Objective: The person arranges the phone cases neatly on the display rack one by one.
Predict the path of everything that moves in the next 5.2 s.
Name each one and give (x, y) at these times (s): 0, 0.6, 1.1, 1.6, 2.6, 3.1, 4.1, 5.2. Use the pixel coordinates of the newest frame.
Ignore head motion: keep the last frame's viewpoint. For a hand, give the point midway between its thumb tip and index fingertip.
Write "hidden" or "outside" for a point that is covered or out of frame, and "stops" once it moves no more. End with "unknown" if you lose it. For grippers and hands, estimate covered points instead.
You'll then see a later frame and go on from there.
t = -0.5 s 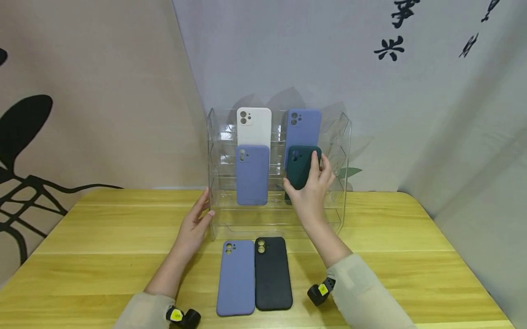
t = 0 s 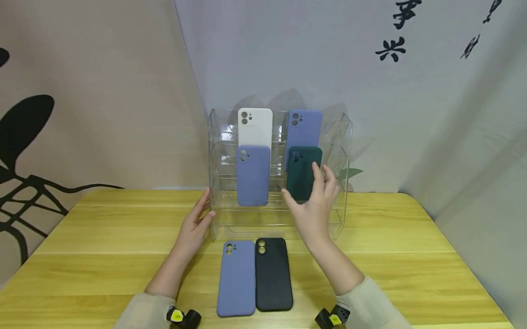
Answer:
black phone case: (273, 273) (273, 273) (273, 273) (273, 274) (275, 276) (275, 264) (267, 217) (255, 197)
right hand: (293, 177) (279, 220) (263, 246) (260, 253) (262, 254) (264, 244) (258, 203) (245, 186)

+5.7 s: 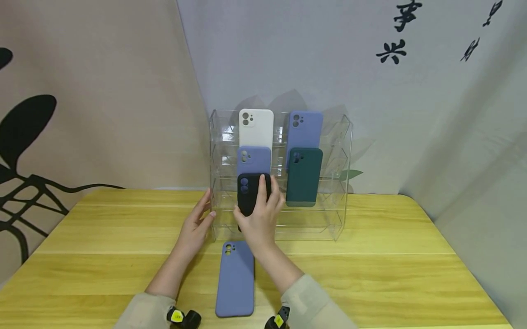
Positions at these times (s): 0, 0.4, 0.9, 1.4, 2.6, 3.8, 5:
right hand: (244, 191) (243, 194) (244, 198) (244, 197) (234, 240) (223, 260) (229, 257)

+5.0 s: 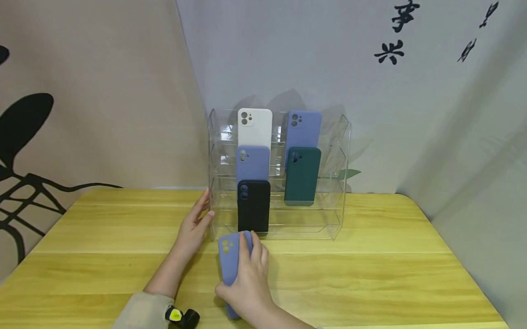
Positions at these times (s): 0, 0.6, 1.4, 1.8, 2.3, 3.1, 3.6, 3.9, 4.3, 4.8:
lavender blue phone case: (239, 274) (247, 251) (270, 228) (279, 218) (298, 207) (308, 203) (305, 203) (303, 205) stops
right hand: (228, 257) (236, 238) (260, 217) (271, 208) (289, 197) (299, 192) (297, 193) (295, 195) stops

